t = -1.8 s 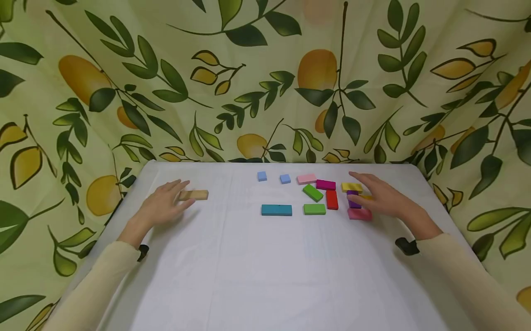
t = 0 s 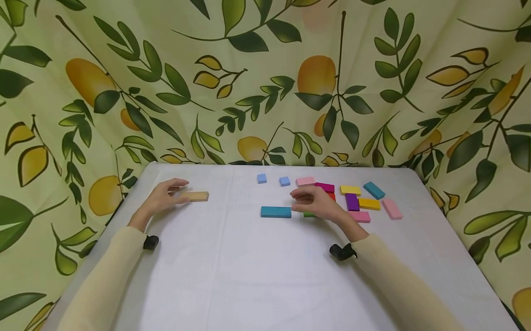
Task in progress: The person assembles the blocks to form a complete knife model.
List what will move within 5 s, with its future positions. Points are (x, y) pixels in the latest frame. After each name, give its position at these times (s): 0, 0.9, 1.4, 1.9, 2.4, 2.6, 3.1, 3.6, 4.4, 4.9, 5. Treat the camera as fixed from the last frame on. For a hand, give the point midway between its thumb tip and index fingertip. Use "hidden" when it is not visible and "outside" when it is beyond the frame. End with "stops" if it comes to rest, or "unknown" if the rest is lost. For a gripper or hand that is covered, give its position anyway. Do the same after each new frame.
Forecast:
long teal block: (275, 211) (275, 211) (275, 212) (272, 210) (266, 203) (263, 201) (248, 196) (232, 196) (222, 196) stops
right hand: (294, 202) (280, 212) (276, 214) (273, 210) (267, 204) (264, 201) (250, 196) (233, 196) (223, 196) stops

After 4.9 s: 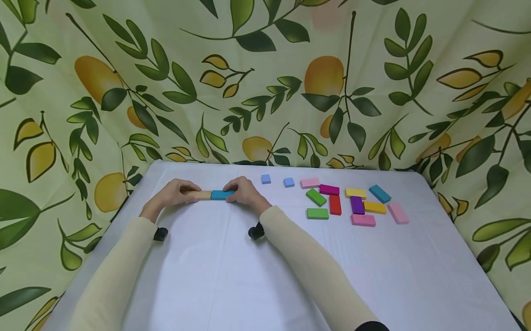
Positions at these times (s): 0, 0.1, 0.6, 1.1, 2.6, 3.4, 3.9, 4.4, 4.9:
right hand: (225, 195) (225, 196) (225, 196) (225, 196) (300, 192) (331, 209) (325, 214) (320, 216) (316, 214)

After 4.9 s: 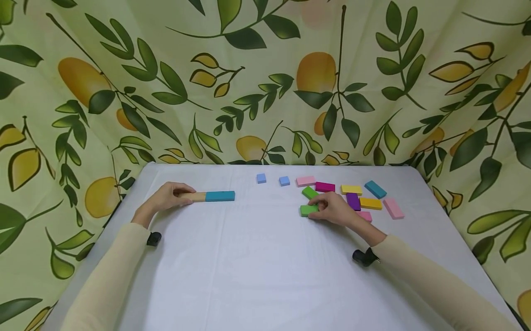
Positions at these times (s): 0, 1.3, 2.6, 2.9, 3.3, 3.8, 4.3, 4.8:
green block: (310, 211) (281, 195) (249, 195) (245, 195) stops
right hand: (311, 213) (281, 197) (247, 195) (243, 196) (240, 197) (248, 192) (278, 190) (302, 191)

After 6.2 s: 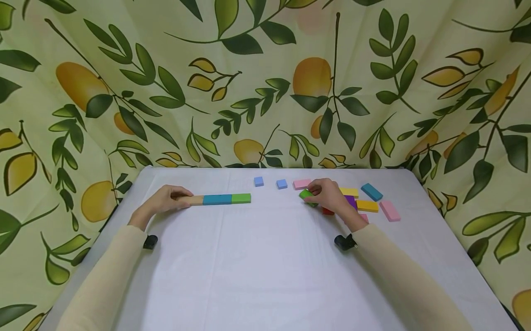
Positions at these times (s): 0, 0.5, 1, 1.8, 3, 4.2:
green block: (309, 197) (309, 196) (308, 193) (283, 195) (260, 198) (259, 197)
right hand: (308, 196) (308, 195) (307, 193) (281, 196) (257, 199) (262, 194)

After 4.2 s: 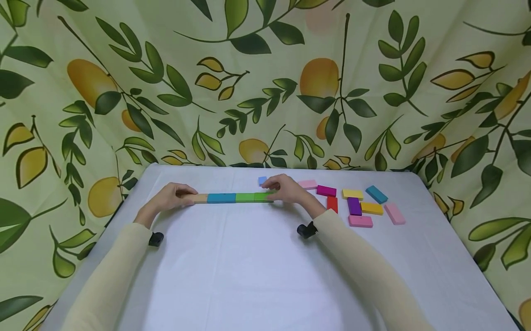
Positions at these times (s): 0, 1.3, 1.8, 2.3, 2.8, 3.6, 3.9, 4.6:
magenta block: (327, 190) (327, 190) (327, 190) (327, 190) (327, 190) (327, 190) (329, 187) (306, 186)
right hand: (266, 194) (344, 206) (349, 202) (338, 191) (329, 188) (327, 190) (329, 188) (306, 187)

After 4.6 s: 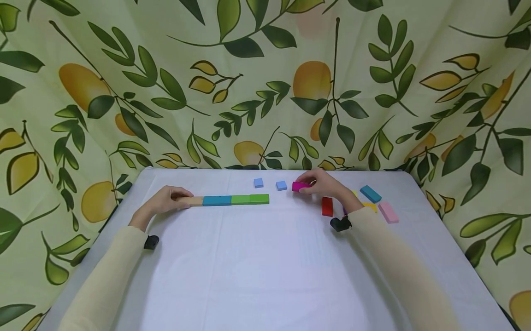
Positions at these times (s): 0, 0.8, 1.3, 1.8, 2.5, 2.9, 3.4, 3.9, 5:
magenta block: (301, 187) (279, 197) stops
right hand: (301, 188) (277, 199) (275, 199) (275, 199) (286, 192) (313, 191) (326, 204) (325, 208) (314, 203)

